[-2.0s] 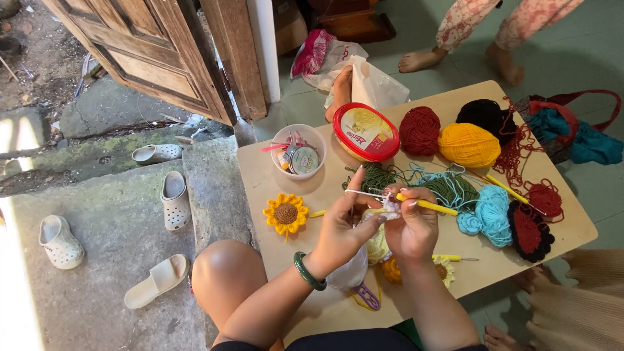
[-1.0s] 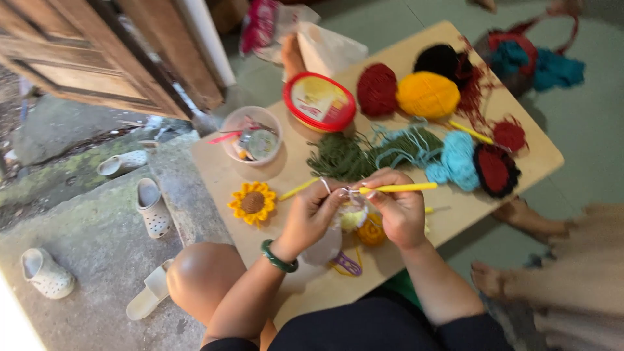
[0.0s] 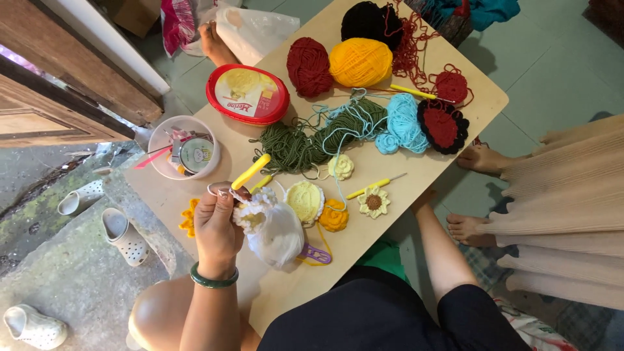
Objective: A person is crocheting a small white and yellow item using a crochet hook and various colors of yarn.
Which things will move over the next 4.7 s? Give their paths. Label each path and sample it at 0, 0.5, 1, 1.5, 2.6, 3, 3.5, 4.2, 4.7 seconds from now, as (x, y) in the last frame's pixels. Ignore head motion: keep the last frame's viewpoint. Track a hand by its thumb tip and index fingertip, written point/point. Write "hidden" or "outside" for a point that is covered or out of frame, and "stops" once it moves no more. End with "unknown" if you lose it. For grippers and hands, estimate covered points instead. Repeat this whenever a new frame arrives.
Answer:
yellow-handled crochet hook: (248, 175) (242, 172) (237, 172) (238, 171) (257, 177) (266, 182) (331, 198) (305, 216) (308, 202)
white and yellow crochet piece in progress: (253, 213) (248, 213) (245, 213) (246, 213) (259, 217) (252, 227) (276, 236) (271, 230) (269, 232)
small drinking glass: hidden hidden (451, 173) (477, 162) hidden hidden hidden (386, 237) (386, 237)
left hand: (222, 191)/(237, 197) (215, 191)/(233, 195) (213, 191)/(230, 199) (212, 190)/(231, 198) (232, 197)/(245, 203) (235, 200)/(249, 208) (273, 212)/(278, 215) (274, 225)/(226, 167) (268, 239)/(208, 179)
right hand: (430, 190)/(440, 175) (430, 175)/(441, 174) (433, 177)/(462, 167) (458, 172)/(492, 159) (447, 164)/(451, 171) (477, 152)/(510, 161) (308, 210)/(306, 171) (288, 213)/(289, 208) (294, 207)/(295, 201)

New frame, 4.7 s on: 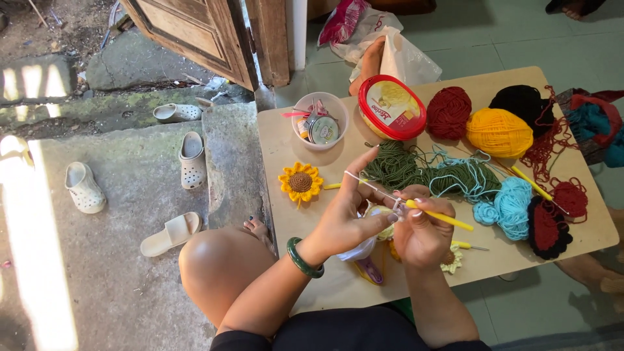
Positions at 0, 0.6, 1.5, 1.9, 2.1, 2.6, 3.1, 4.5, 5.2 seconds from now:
yellow-handled crochet hook: (429, 213) (431, 203) (437, 215) (423, 243) (418, 245) (430, 234) (452, 226) (440, 214) (437, 207)
white and yellow crochet piece in progress: (388, 216) (384, 210) (362, 201) (365, 198) (373, 192) (383, 223) (379, 212) (364, 213) (361, 218)
left hand: (395, 220)/(376, 149) (380, 215)/(356, 145) (363, 204)/(362, 160) (371, 201)/(358, 160) (376, 199)/(356, 156) (385, 205)/(376, 156) (377, 205)/(379, 148) (372, 219)/(386, 159) (362, 223)/(392, 169)
right hand: (414, 210)/(417, 206) (418, 201)/(418, 201) (409, 207)/(410, 207) (401, 218)/(401, 218) (401, 223)/(402, 223) (413, 214)/(414, 221) (429, 214)/(427, 217) (419, 215)/(415, 210) (424, 211)/(415, 209)

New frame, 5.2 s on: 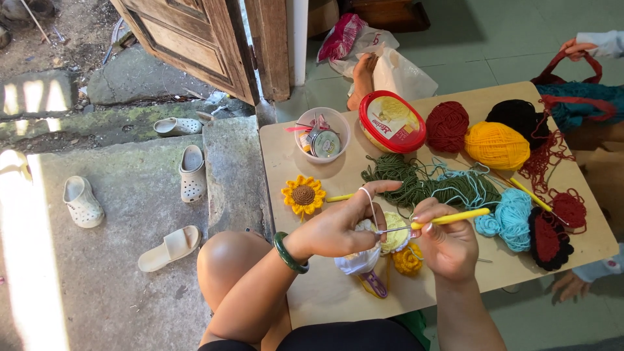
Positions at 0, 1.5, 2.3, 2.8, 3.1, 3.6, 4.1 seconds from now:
yellow-handled crochet hook: (441, 220) (443, 249) (434, 250) (449, 249) (436, 244) (434, 244) (436, 222)
white and yellow crochet piece in progress: (367, 232) (367, 245) (380, 256) (368, 252) (377, 247) (381, 250) (392, 227)
left hand: (367, 237)/(396, 183) (376, 230)/(403, 189) (390, 239)/(391, 238) (382, 234)/(387, 235) (387, 233)/(398, 226) (389, 233)/(406, 195) (398, 231)/(393, 177)
right hand: (428, 224)/(419, 222) (428, 244)/(429, 243) (426, 244)/(421, 243) (435, 248)/(433, 246) (420, 237)/(418, 230) (414, 236)/(416, 230) (422, 219)/(417, 217)

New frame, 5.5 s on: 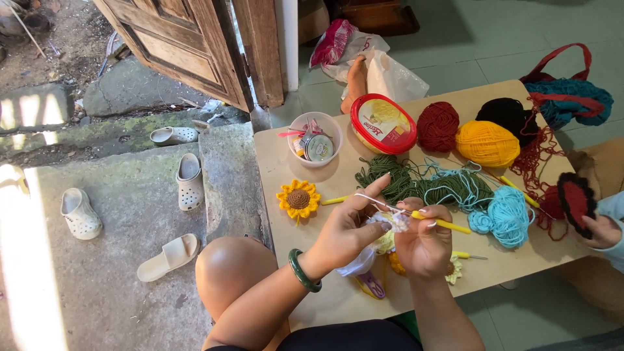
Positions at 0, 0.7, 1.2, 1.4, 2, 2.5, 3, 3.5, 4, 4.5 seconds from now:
yellow-handled crochet hook: (433, 220) (438, 212) (428, 215) (433, 214) (423, 232) (426, 227) (426, 214) (422, 228) (412, 251) (424, 226)
white and yellow crochet piece in progress: (388, 223) (394, 223) (389, 212) (394, 213) (390, 222) (388, 218) (389, 221) (382, 228) (378, 234) (378, 242)
left hand: (387, 227)/(385, 179) (394, 224)/(380, 172) (394, 223)/(362, 170) (389, 220)/(367, 172) (387, 220)/(368, 175) (395, 222)/(357, 167) (389, 224)/(359, 159) (384, 221)/(343, 151) (382, 225)/(348, 151) (383, 224)/(370, 161)
right hand: (432, 222)/(424, 218) (438, 211)/(430, 204) (415, 206)/(414, 201) (421, 204)/(418, 199) (409, 222)/(408, 218) (415, 217)/(413, 211) (421, 210)/(417, 205) (412, 225)/(401, 222) (393, 234)/(386, 231) (414, 228)/(413, 223)

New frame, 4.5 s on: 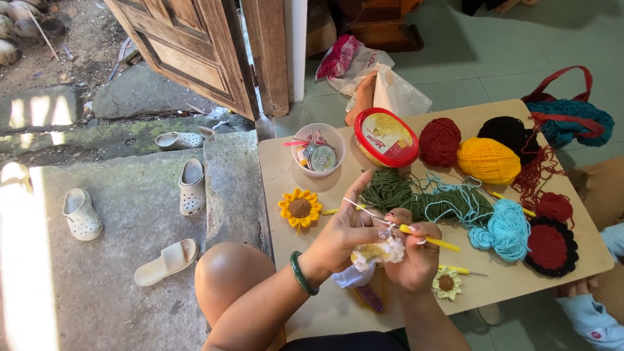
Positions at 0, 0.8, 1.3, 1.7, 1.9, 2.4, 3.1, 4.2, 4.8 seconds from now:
yellow-handled crochet hook: (423, 238) (426, 249) (429, 249) (431, 249) (433, 248) (438, 251) (418, 247) (419, 217) (435, 230)
white and yellow crochet piece in progress: (377, 253) (370, 257) (371, 255) (368, 255) (367, 254) (366, 252) (376, 244) (379, 218) (362, 225)
left hand: (382, 235)/(371, 173) (380, 241)/(368, 170) (381, 239)/(369, 170) (378, 241)/(369, 170) (378, 241)/(370, 171) (376, 239)/(379, 176) (381, 236)/(384, 185) (385, 223)/(351, 161) (368, 227)/(360, 168)
right hand: (413, 240)/(413, 235) (416, 248)/(416, 242) (421, 249)/(417, 244) (422, 248)/(421, 244) (424, 248)/(422, 244) (429, 251)/(425, 247) (405, 243)/(402, 234) (420, 217)/(412, 209) (426, 233)/(409, 229)

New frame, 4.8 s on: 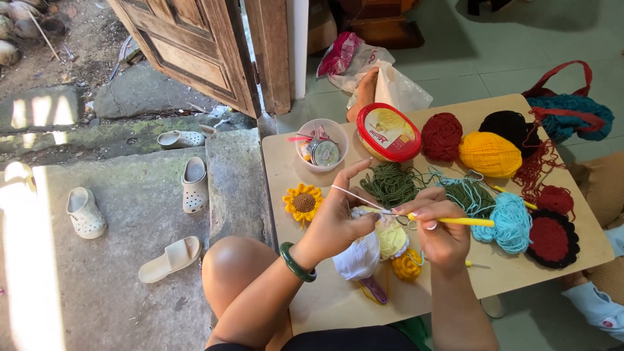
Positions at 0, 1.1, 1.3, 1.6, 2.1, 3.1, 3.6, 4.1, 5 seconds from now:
yellow-handled crochet hook: (441, 220) (421, 249) (429, 248) (443, 247) (453, 242) (433, 233) (441, 235) (443, 237) (419, 256)
white and yellow crochet piece in progress: (369, 216) (379, 213) (383, 224) (386, 242) (379, 230) (371, 229) (370, 249) (368, 252) (379, 235)
left hand: (374, 218)/(366, 160) (383, 214)/(361, 162) (386, 222)/(367, 157) (382, 232)/(380, 165) (375, 231)/(386, 171) (385, 235)/(393, 172) (378, 257)/(398, 181) (373, 254)/(405, 186) (391, 239)/(389, 178)
right hand: (432, 223)/(415, 220) (408, 232)/(402, 229) (416, 234)/(413, 233) (428, 245)/(423, 240) (449, 245)/(430, 236) (433, 233)/(420, 229) (434, 237)/(417, 238) (434, 241)/(416, 240) (402, 242)/(397, 239)

